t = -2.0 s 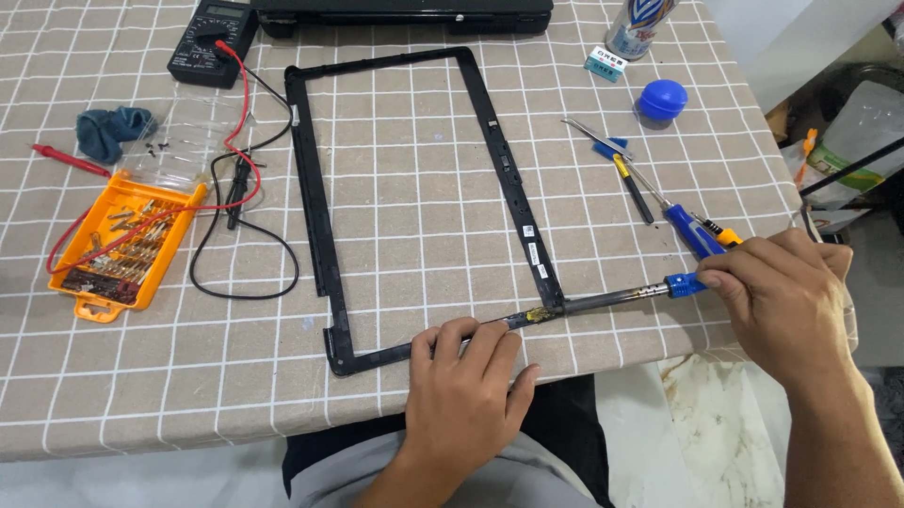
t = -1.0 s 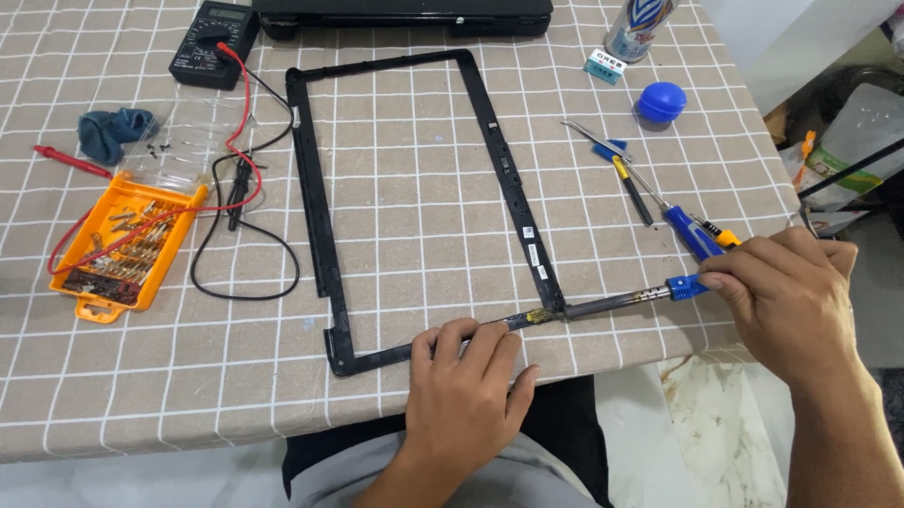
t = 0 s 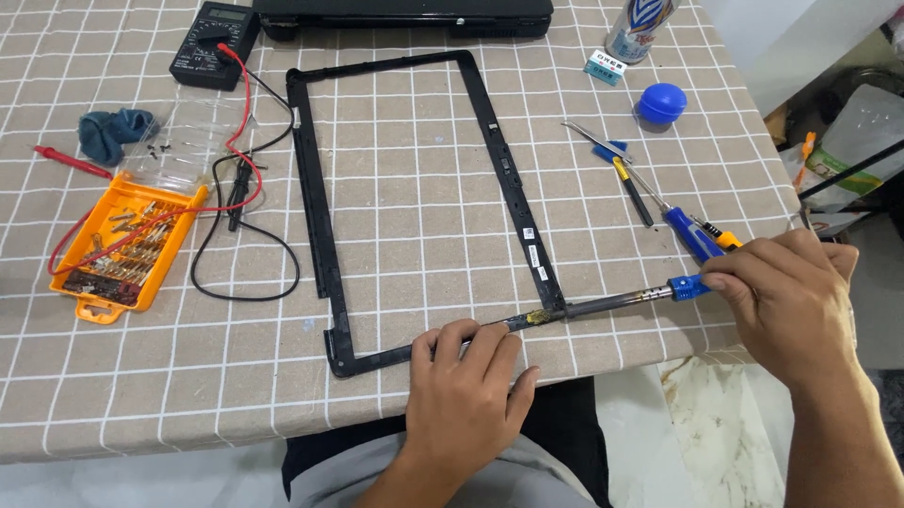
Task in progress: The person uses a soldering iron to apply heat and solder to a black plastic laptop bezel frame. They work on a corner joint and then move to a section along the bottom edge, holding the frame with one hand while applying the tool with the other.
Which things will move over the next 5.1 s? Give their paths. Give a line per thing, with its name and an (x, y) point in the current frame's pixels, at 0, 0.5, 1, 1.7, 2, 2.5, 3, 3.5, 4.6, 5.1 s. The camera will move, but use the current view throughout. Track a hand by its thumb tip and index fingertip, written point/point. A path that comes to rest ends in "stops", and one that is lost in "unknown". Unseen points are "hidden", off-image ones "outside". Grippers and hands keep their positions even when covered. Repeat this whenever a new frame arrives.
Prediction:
right hand: (706, 273)/(708, 274) (705, 272)/(708, 276) (706, 273)/(709, 277) (703, 275)/(707, 276) (686, 274)/(693, 271) (702, 269)/(708, 270) (709, 269)/(714, 274) (709, 267)/(710, 275) (707, 265)/(711, 272) (702, 269)/(705, 274)

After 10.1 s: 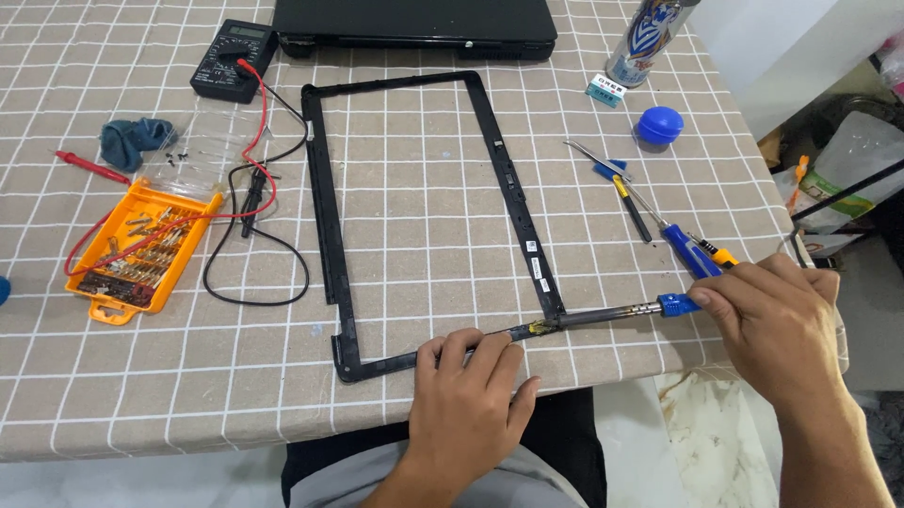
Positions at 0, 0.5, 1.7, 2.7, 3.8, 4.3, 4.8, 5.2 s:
blue-handled soldering iron: (675, 305) (713, 298) (672, 296) (668, 290) stops
right hand: (699, 289)/(698, 292) (739, 285)/(735, 293) (688, 281)/(693, 284) (684, 280)/(685, 276) (677, 272)/(677, 278) (685, 272)/(686, 275) stops

